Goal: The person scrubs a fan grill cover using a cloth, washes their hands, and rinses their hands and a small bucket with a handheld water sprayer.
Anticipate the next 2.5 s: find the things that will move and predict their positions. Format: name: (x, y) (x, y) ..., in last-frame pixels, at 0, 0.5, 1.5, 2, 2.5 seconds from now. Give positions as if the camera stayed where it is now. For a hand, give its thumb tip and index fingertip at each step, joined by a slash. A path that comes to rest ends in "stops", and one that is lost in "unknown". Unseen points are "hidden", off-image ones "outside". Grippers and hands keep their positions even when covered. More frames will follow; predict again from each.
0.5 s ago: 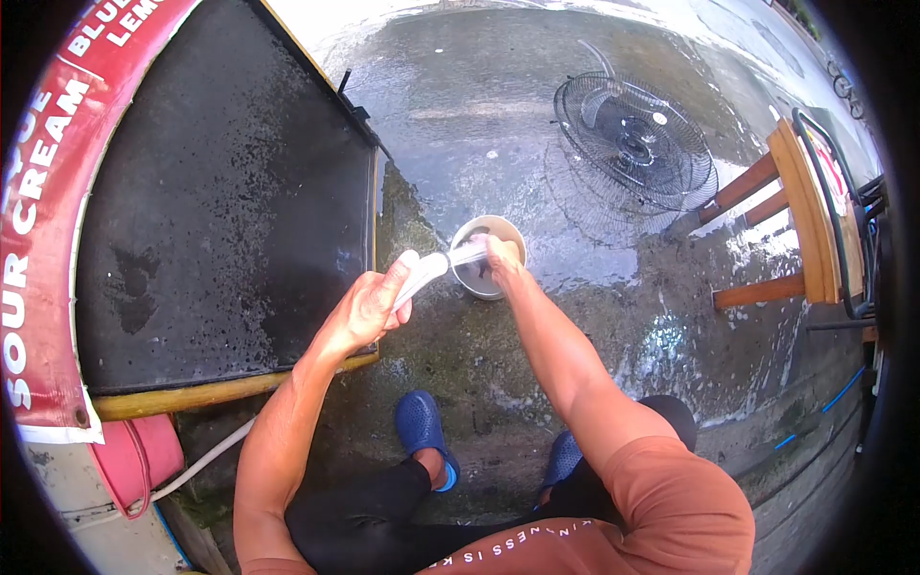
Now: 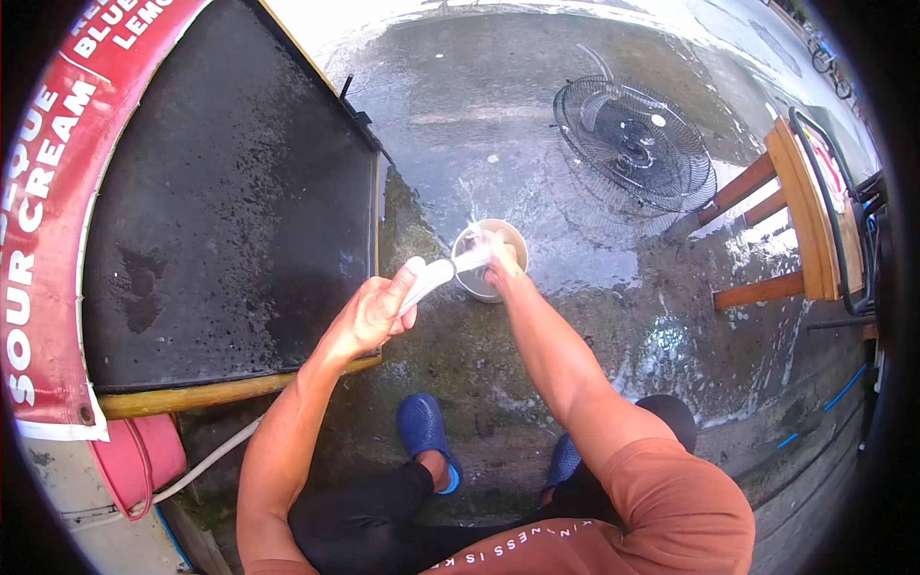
left hand: (411, 263)/(403, 323) (410, 262)/(402, 324) (413, 265)/(406, 326) (425, 275)/(409, 332) (429, 282)/(410, 332)
right hand: (480, 229)/(476, 234) (484, 225)/(476, 237) (464, 245)/(467, 249) (471, 243)/(472, 254) (468, 249)/(465, 257)

